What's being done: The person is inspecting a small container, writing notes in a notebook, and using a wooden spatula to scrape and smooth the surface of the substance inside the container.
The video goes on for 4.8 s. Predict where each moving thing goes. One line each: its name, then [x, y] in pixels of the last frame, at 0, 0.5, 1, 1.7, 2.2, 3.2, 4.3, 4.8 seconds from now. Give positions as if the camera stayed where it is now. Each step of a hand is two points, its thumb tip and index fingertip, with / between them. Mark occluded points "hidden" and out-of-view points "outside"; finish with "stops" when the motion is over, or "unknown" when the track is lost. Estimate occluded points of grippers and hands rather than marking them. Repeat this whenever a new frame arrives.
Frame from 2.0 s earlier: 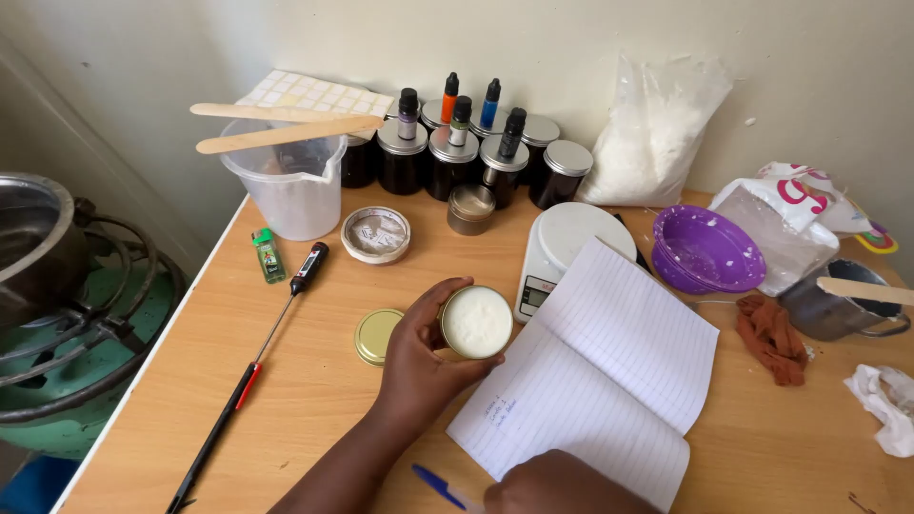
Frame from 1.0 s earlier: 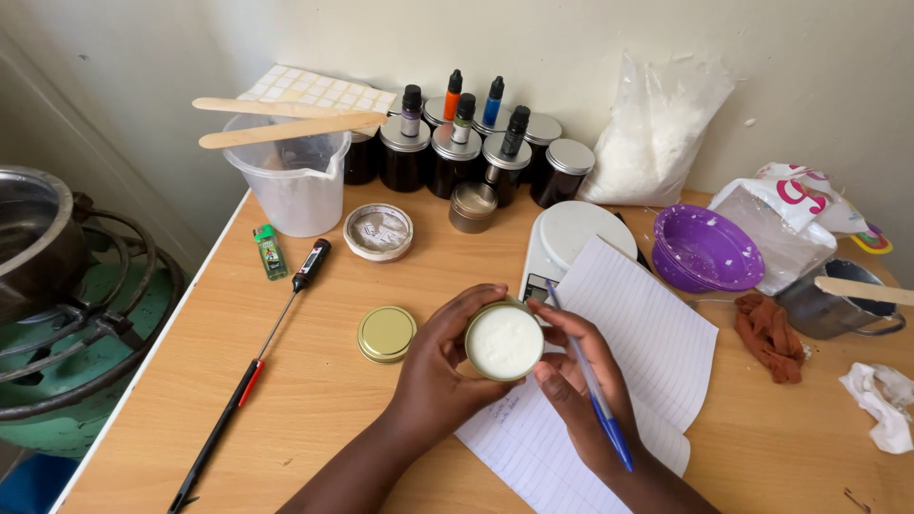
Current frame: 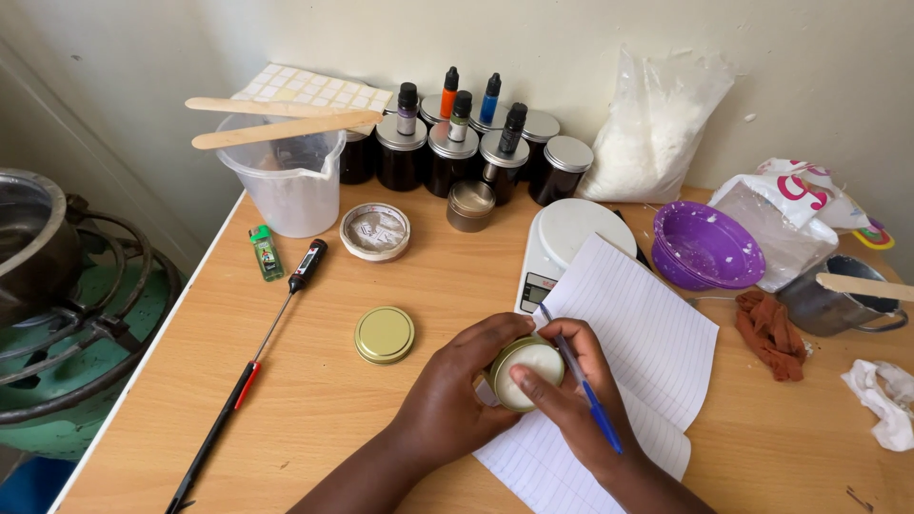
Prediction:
small gold tin of white wax: [527, 373] [520, 364] [499, 340] [488, 330] [487, 333] [496, 352] stops
blue ballpoint pen: [583, 380] [575, 376] [638, 357] [661, 335] [595, 396] [585, 418] [585, 409] [585, 407]
left hand: [526, 400]/[533, 327] [526, 397]/[526, 320] [526, 388]/[502, 300] [516, 369]/[483, 295] [514, 375]/[490, 309] [497, 392]/[494, 327] stops
right hand: [518, 372]/[538, 339] [511, 374]/[532, 334] [605, 321]/[582, 310] [582, 337]/[581, 337] [510, 413]/[532, 416] [498, 424]/[526, 432] [502, 416]/[529, 426] [504, 414]/[532, 423]

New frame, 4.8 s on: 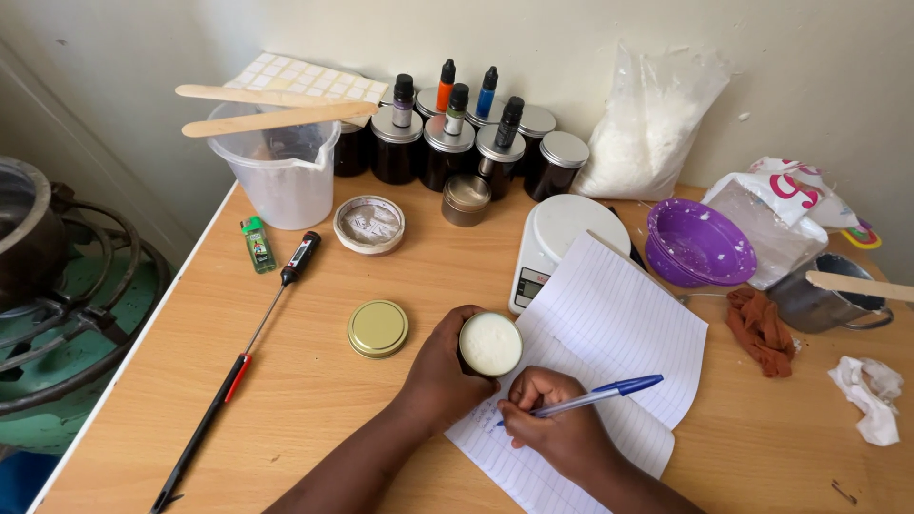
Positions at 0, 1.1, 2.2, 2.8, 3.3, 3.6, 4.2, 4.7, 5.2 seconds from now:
blue ballpoint pen: [580, 401] [588, 391] [587, 394] [589, 395] [592, 389] [592, 387] [601, 379] [589, 397] [587, 394]
right hand: [499, 407]/[528, 417] [506, 396]/[532, 408] [504, 398]/[526, 411] [507, 394]/[534, 408] [511, 387]/[534, 402] [510, 388]/[535, 402] [520, 379]/[540, 391] [507, 411]/[532, 418] [508, 410]/[533, 419]

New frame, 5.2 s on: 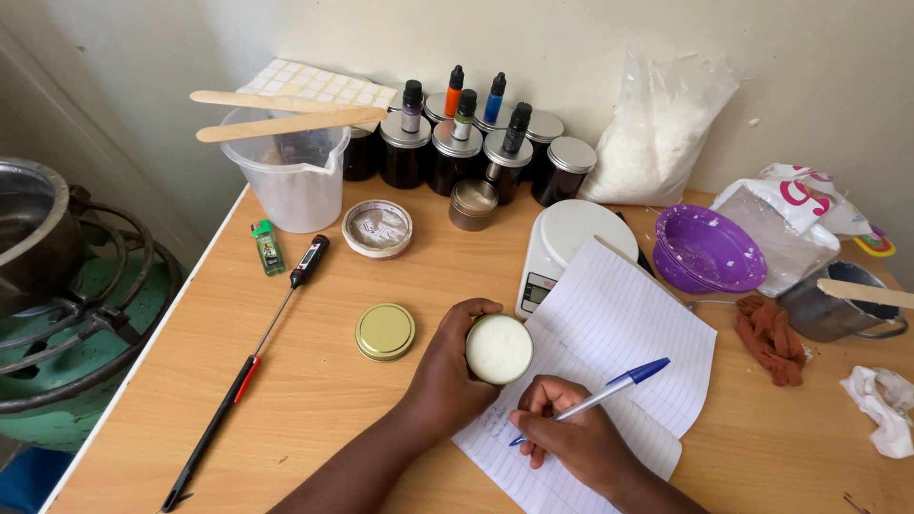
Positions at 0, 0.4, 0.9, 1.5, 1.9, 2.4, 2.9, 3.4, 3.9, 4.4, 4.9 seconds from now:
small gold tin of white wax: [498, 350] [494, 351] [494, 350] [494, 349] [493, 348] [494, 348] [494, 349] [493, 346] [466, 323] [461, 329] [461, 329]
blue ballpoint pen: [591, 401] [588, 412] [590, 412] [592, 411] [597, 409] [598, 411] [598, 409] [605, 404] [607, 393] [575, 346] [571, 344]
left hand: [491, 381]/[496, 311] [494, 396]/[492, 325] [492, 394]/[491, 324] [493, 391]/[493, 324] [494, 391]/[491, 324] [496, 393]/[492, 322] [495, 392]/[492, 324] [481, 377]/[486, 317] [476, 354]/[445, 300] [528, 505]/[546, 416] [515, 501]/[552, 456]
right hand: [512, 416]/[537, 425] [500, 425]/[528, 429] [502, 421]/[528, 429] [507, 417]/[530, 429] [511, 412]/[536, 422] [514, 405]/[538, 421] [512, 407]/[534, 421] [520, 398]/[541, 414] [520, 400]/[542, 398] [612, 357]/[629, 359] [770, 299]/[740, 308]

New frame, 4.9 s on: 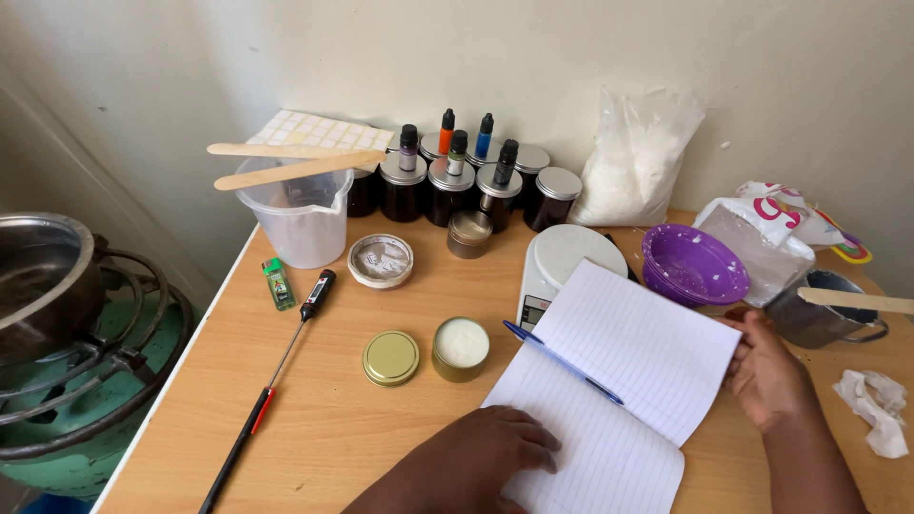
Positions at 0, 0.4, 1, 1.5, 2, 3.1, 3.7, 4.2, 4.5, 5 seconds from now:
small gold tin of white wax: [460, 348] [460, 348] [460, 348] [460, 348] [464, 336] [445, 314] stops
blue ballpoint pen: [563, 363] [563, 363] hidden hidden [727, 436] stops
lined notebook with red cover: [597, 388] [592, 389] [600, 387] [661, 400] [792, 427] stops
white digital kitchen scale: [567, 276] [567, 276] [567, 276] [567, 276] [567, 276] [584, 341] [580, 324] [575, 306] [573, 295] [577, 292]
left hand: outside/[554, 470] [542, 503]/[521, 491] [620, 439]/[609, 383] [491, 383]/[481, 316] [479, 366]/[460, 310] [566, 411]/[555, 379] [557, 383]/[549, 366] [573, 399]/[530, 332] [570, 390]/[530, 323] [479, 329]/[440, 264]
right hand: [752, 308]/[726, 319] [692, 326]/[686, 330] [686, 346]/[657, 364] unknown

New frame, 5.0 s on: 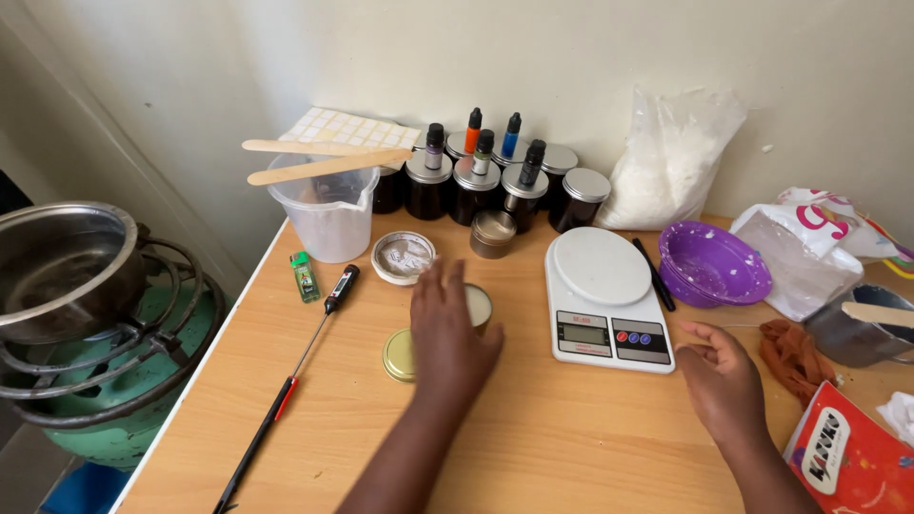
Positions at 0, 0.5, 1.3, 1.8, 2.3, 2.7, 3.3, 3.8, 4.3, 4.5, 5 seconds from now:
small gold tin of white wax: [476, 308] [504, 388] [494, 403] [485, 394] [485, 391] [487, 394] [490, 395] [494, 393] [450, 344] [435, 329] [455, 347]
white paper napkin: hidden hidden hidden hidden hidden hidden hidden hidden hidden [560, 405] [484, 445]
white plastic napkin packet with pink print: [808, 247] [808, 247] [808, 247] [774, 254] [780, 251] [772, 254] [774, 252] [772, 252] [783, 257] stops
left hand: [500, 330]/[463, 264] [503, 416]/[497, 325] [479, 354]/[472, 317] [492, 436]/[508, 351] [497, 433]/[507, 350] [496, 436]/[509, 354] [497, 438]/[511, 356] [500, 436]/[513, 355] [476, 375]/[456, 298] [463, 357]/[433, 288] [477, 373]/[456, 302]
right hand: [683, 351]/[681, 329] [676, 350]/[669, 322] [750, 273]/[742, 269] [797, 241]/[776, 235] [780, 263]/[761, 263] [780, 277]/[771, 282] [782, 267]/[763, 272] [811, 243]/[806, 258] unknown

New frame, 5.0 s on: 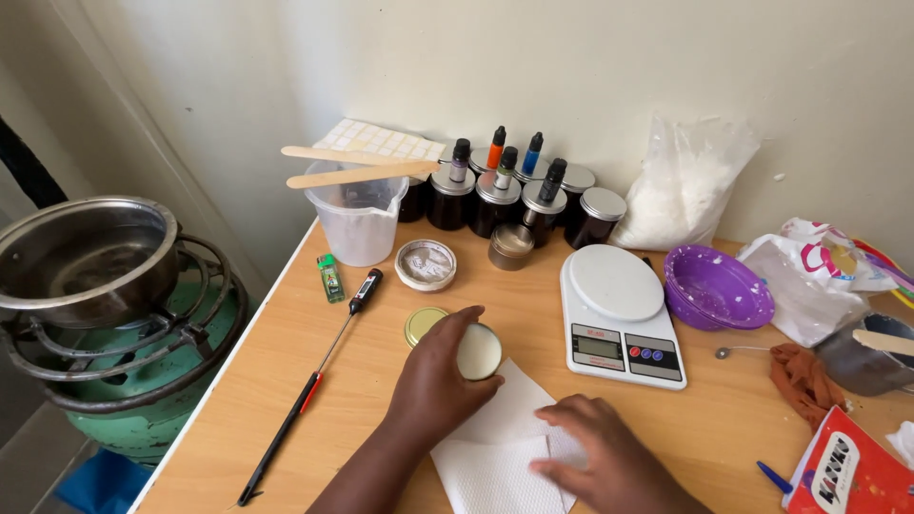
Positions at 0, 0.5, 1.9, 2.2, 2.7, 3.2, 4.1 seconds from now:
small gold tin of white wax: [476, 353] [443, 325] [448, 330] [492, 365] [492, 362] [494, 364] [502, 376]
white paper napkin: [503, 450] [522, 451] [570, 436] [547, 436] [527, 430] stops
left hand: [496, 379]/[478, 308] [469, 346]/[442, 280] [473, 352]/[448, 285] [518, 401]/[501, 312] [516, 395]/[498, 314] [515, 397]/[502, 316] [515, 410]/[514, 331]
right hand: [538, 460]/[539, 419] [549, 427]/[554, 434] [602, 381]/[616, 389] [534, 442]/[526, 413] [571, 392]/[580, 380] [576, 384]/[579, 389] [580, 484]/[583, 489]

